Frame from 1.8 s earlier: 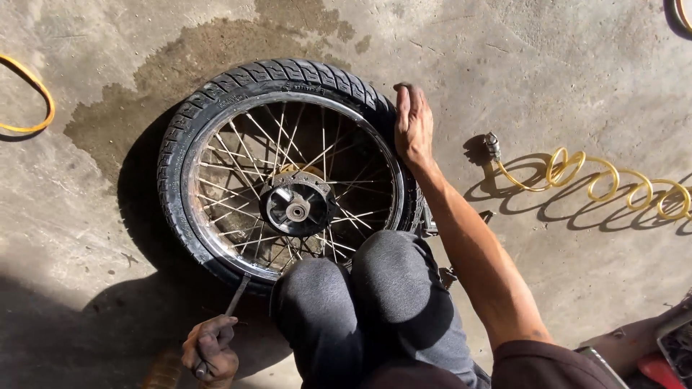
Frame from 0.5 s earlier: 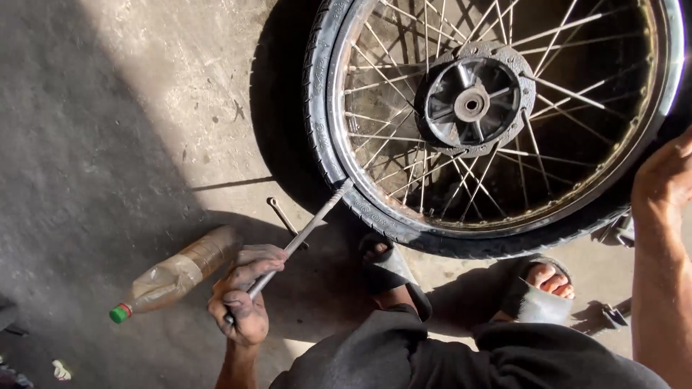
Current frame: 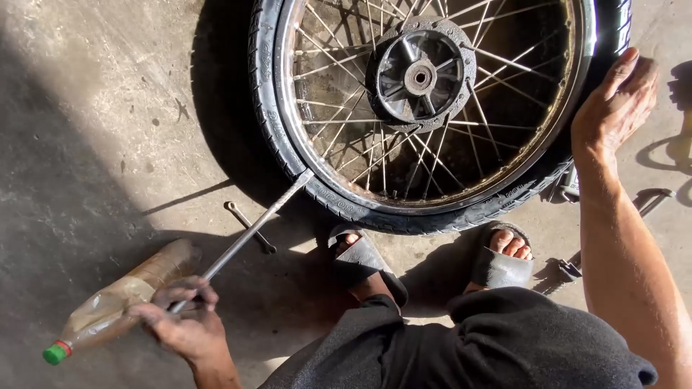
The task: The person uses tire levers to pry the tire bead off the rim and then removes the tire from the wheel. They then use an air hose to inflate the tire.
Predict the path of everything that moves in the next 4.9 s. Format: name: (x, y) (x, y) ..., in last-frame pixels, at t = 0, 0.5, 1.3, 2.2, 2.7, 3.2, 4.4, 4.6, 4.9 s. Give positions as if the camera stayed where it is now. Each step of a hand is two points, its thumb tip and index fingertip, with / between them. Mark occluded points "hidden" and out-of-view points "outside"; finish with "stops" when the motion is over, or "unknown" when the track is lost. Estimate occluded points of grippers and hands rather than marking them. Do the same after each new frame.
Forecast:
spoked motorcycle wheel with black tire: (427, 70) (403, 69) (403, 69) (420, 78) (425, 71) (458, 21) outside outside outside
long metal tire lever: (243, 240) (230, 272) (269, 244) stops
yellow coiled air hose with metal chuck: outside outside outside (641, 266) (658, 237) outside outside outside outside
left hand: (124, 326)/(186, 311) (259, 247)/(258, 272) (278, 180)/(259, 165) (278, 60)/(230, 28) (291, 77)/(244, 67) (439, 234)/(423, 226) (393, 181)/(375, 182) (387, 164)/(373, 149) (420, 121)/(402, 91)
right hand: (633, 59)/(626, 71) outside/(691, 64) (689, 96)/outside (541, 224)/(555, 196) (551, 174)/(580, 159) outside outside (580, 85)/(602, 59) (462, 155)/(475, 142)

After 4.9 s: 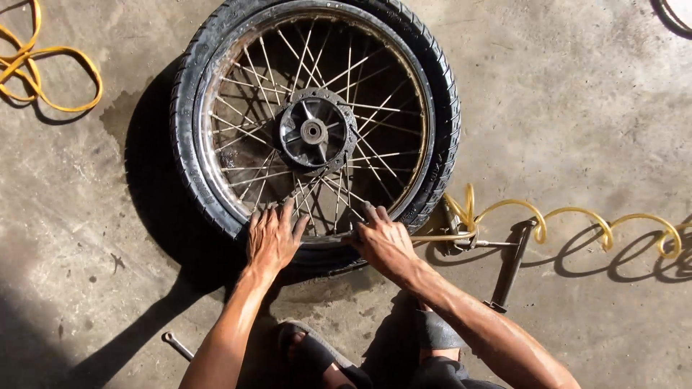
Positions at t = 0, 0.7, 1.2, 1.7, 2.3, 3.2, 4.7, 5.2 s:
spoked motorcycle wheel with black tire: (315, 130) (319, 134) (317, 135) (324, 140) (319, 146) (319, 145) (312, 146) (310, 151)
yellow coiled air hose with metal chuck: (535, 221) (516, 234) (527, 245) (523, 250) (507, 231) (531, 238) (544, 226) (550, 230)
left hand: (314, 227)/(296, 206) (311, 222)/(286, 205) (306, 219)/(286, 207) (316, 247)/(300, 223) (316, 289)/(318, 247) (313, 272)/(323, 260) (321, 270)/(330, 252) (322, 270)/(330, 255)
right hand: (352, 247)/(361, 233) (329, 275)/(339, 220) (327, 279)/(334, 219) (352, 219)/(350, 196) (386, 206)/(388, 194) (382, 210)/(387, 202) (386, 205)/(393, 193) (384, 203)/(394, 197)

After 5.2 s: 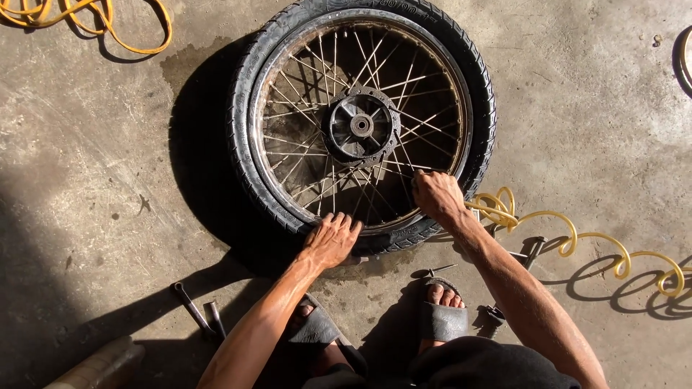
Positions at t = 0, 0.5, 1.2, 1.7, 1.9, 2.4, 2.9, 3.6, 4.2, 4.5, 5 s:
spoked motorcycle wheel with black tire: (362, 124) (366, 126) (399, 125) (397, 109) (410, 47) (384, 44) (373, 78) (386, 52) (379, 69) (376, 34) (391, 50)
yellow coiled air hose with metal chuck: (568, 236) (575, 248) (578, 227) (583, 204) (640, 170) (468, 149) (447, 128) (503, 122) (458, 90) (433, 104) (483, 72)
left hand: (347, 241)/(356, 229) (343, 242)/(348, 230) (352, 122)/(336, 84) unknown
right hand: (415, 190)/(423, 187) (417, 224)/(419, 204) (443, 235)/(439, 200) (451, 219)/(439, 199) (479, 141)/(470, 139) (442, 27)/(458, 11) (485, 42)/(478, 57) (485, 55)/(486, 68) (485, 55)/(483, 76) (431, 42)/(437, 23) (370, 44)/(374, 41)

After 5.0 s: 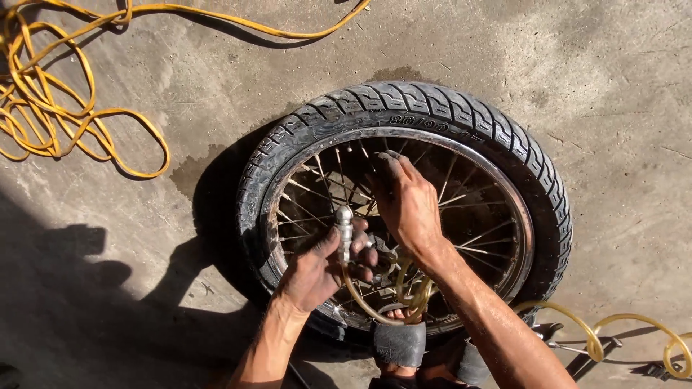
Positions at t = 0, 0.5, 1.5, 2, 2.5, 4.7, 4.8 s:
spoked motorcycle wheel with black tire: (402, 219) (403, 221) (404, 217) (405, 220) (404, 218) hidden (374, 214)
yellow coiled air hose with metal chuck: (524, 308) (507, 306) (425, 306) (429, 307) (428, 305) (517, 310) (512, 311)
left hand: (341, 232)/(369, 225) (326, 193)/(336, 153) (337, 178)/(340, 149) (340, 176)/(340, 151) (340, 175)/(339, 152) (332, 166)/(327, 154) (331, 167)/(328, 150)
right hand: (378, 188)/(385, 174) (377, 173)/(370, 159) (378, 171)/(367, 148) (378, 174)/(369, 152) (373, 169)/(368, 150) unknown

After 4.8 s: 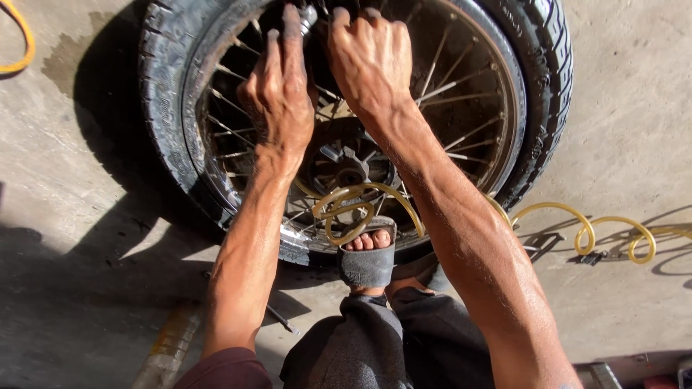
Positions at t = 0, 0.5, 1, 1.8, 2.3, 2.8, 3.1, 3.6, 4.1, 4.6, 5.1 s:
yellow coiled air hose with metal chuck: (517, 214) (523, 225) (511, 227) (512, 226) (516, 222) (510, 217) (498, 213) (509, 220) (522, 228) (542, 218) (548, 216)
left hand: (291, 47)/(287, 15) (297, 51)/(292, 16) (293, 57)/(291, 16) (303, 87)/(291, 16) (291, 78)/(294, 16) (290, 73)/(296, 17) (295, 88)/(289, 27) (297, 84)/(288, 14) (297, 87)/(292, 17) (292, 82)/(289, 21) (295, 70)/(294, 17)
right hand: (343, 29)/(350, 29) (346, 45)/(339, 20) (350, 45)/(340, 19) (343, 42)/(341, 25) (343, 39)/(350, 21) unknown

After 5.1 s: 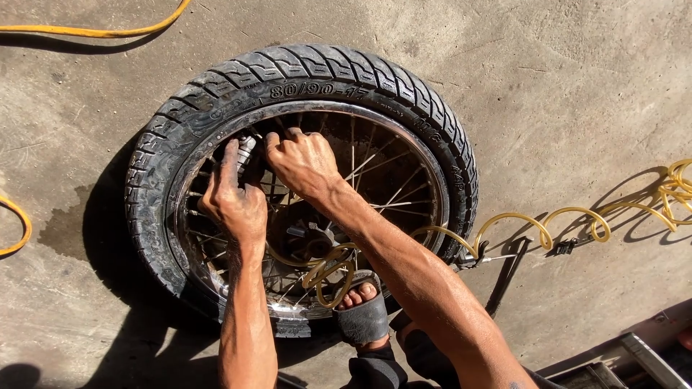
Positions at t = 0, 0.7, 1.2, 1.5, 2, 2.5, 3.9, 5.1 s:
spoked motorcycle wheel with black tire: (303, 197) (316, 196) (331, 191) (340, 188) (337, 188) (330, 190) (323, 210) (312, 214)
yellow coiled air hose with metal chuck: (478, 238) (465, 245) (450, 240) (441, 245) (364, 250) (377, 255) (399, 275) (511, 348)
left hand: (242, 181)/(229, 148) (243, 186)/(235, 140) (259, 184)/(238, 147) (263, 181)/(239, 146) (268, 182)/(239, 146) (259, 187)/(233, 148) (252, 172)/(237, 157) (385, 350)/(378, 337)
right hand: (283, 151)/(271, 135) (283, 153)/(276, 136) (293, 151)/(280, 132) (309, 147)/(289, 127) (294, 153)/(283, 139) (279, 160)/(264, 123) (292, 192)/(272, 152) (452, 346)/(443, 328)

